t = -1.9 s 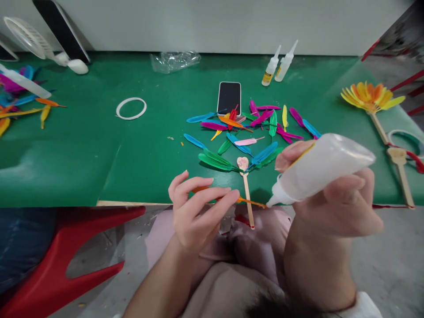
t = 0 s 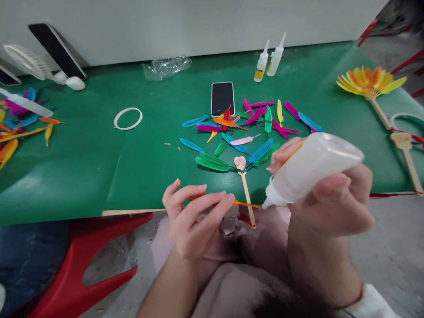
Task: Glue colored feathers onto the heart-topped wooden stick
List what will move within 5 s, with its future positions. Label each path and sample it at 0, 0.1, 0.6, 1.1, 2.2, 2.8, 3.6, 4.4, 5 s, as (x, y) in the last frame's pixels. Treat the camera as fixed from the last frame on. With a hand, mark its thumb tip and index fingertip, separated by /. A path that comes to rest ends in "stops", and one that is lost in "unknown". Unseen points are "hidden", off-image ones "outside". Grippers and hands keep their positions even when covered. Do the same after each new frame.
large white glue bottle: (313, 168) (312, 169) (311, 170) (319, 165) (344, 133) hidden outside (385, 119) (381, 118)
orange feather: (229, 202) (228, 202) (228, 201) (228, 202) (238, 197) (244, 145) (159, 97) (193, 108) (187, 105)
left hand: (221, 196)/(233, 202) (221, 196)/(234, 202) (222, 196)/(234, 201) (222, 195)/(234, 201) (229, 193)/(244, 196) (230, 143)/(248, 141) (157, 102)/(154, 91) (191, 111)/(191, 103) (182, 110)/(185, 101)
right hand: (333, 182)/(293, 177) (333, 183)/(295, 177) (330, 185)/(292, 177) (353, 170)/(304, 166) (395, 122)/(319, 118) unknown

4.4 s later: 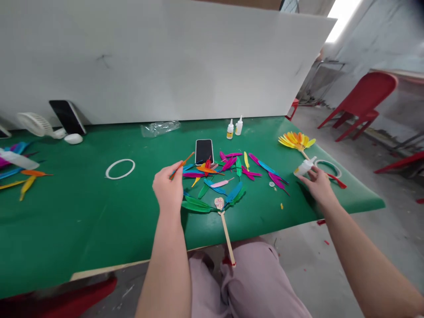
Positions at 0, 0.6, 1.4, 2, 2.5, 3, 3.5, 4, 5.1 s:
orange feather: (182, 165) (177, 165) (165, 163) (167, 163) (165, 163) (170, 162) stops
orange feather: (207, 170) (207, 170) (207, 170) (223, 158) (229, 148) (239, 145) (232, 154) (210, 152) (210, 152)
left hand: (180, 168)/(180, 162) (174, 168)/(176, 161) (161, 168)/(163, 162) (162, 167)/(164, 161) (163, 167)/(165, 161) (166, 167)/(167, 161) (168, 167)/(169, 161) stops
right hand: (298, 177)/(308, 169) (233, 161)/(230, 160) (224, 156)/(223, 153) (229, 164)/(234, 164) (233, 151)/(236, 155) (245, 145)/(246, 143) (244, 160)/(242, 148) (220, 173)/(217, 164) (211, 189)/(217, 185)

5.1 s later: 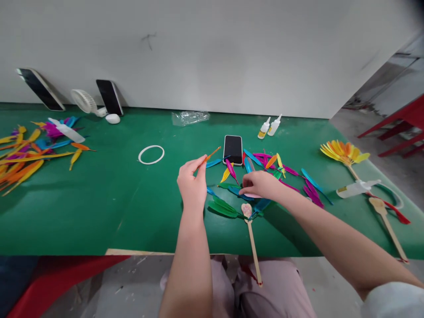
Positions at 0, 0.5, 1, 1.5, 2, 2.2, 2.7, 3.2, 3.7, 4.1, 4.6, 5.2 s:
orange feather: (207, 159) (207, 159) (208, 159) (209, 158) (209, 159) (211, 161) (220, 180) (231, 193) (231, 194) (215, 173) (194, 164) (210, 175)
green feather: (274, 177) (274, 177) (274, 177) (279, 174) (300, 169) (318, 169) (291, 173) (279, 178) (277, 175) (279, 169) stops
blue feather: (238, 192) (243, 178) (281, 157) hidden hidden hidden hidden hidden hidden hidden hidden hidden
left hand: (205, 162)/(206, 156) (204, 163)/(206, 157) (204, 162)/(206, 155) (206, 163)/(207, 156) (206, 163)/(208, 156) (208, 164)/(211, 157) (217, 180)/(222, 174) (228, 189)/(235, 191) (227, 189)/(235, 187) (211, 173)/(214, 163) (187, 165)/(188, 158) (203, 174)/(208, 164)
right hand: (241, 192)/(247, 189) (240, 175)/(244, 177) (286, 157)/(288, 160) (275, 175)/(284, 179) (303, 161)/(304, 160) (321, 154)/(322, 153) (302, 163)/(301, 161) (276, 183)/(274, 175) (278, 178)/(276, 170) (296, 164)/(297, 155) (283, 169)/(281, 169) (233, 183)/(225, 171)

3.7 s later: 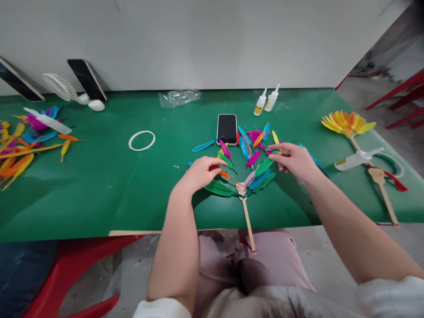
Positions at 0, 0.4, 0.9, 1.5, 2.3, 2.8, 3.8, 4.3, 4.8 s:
orange feather: (224, 174) (205, 153) (181, 145) (200, 155) (246, 156) (263, 166) (245, 157) (248, 159) (251, 164)
green feather: (227, 160) (227, 160) (227, 160) (224, 160) (333, 146) (383, 163) (362, 150) (390, 149) hidden
left hand: (219, 169)/(228, 166) (201, 153)/(203, 143) (173, 146)/(174, 138) (193, 155)/(197, 144) (232, 173)/(246, 165) (245, 190)/(263, 194) (233, 158)/(218, 150) (236, 159)/(221, 150) (239, 163)/(224, 151)
right hand: (272, 154)/(271, 147) (293, 139)/(295, 129) (279, 145)/(278, 146) (228, 164)/(218, 151) (332, 154)/(347, 156) (349, 164)/(368, 165) (338, 155)/(355, 152) (355, 156)/(400, 154) (383, 163)/outside

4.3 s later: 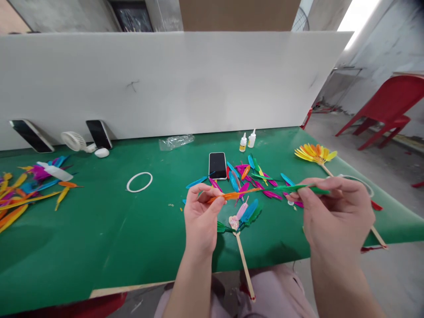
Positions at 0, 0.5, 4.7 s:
orange feather: (231, 196) (233, 200) (234, 212)
green feather: (298, 189) (307, 190) (317, 219)
left hand: (221, 197)/(209, 190) (224, 200)/(212, 191) (225, 207)/(212, 199)
right hand: (300, 189)/(321, 187) (314, 194)/(346, 193) (332, 217)/(358, 219)

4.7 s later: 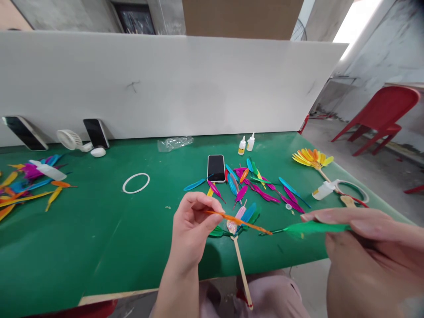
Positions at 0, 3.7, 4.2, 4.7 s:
green feather: (313, 229) (341, 239) (332, 243) (342, 185)
right hand: (328, 226)/(353, 230) (350, 231)/(320, 195) (337, 236)/(314, 202) (344, 190)/(346, 177)

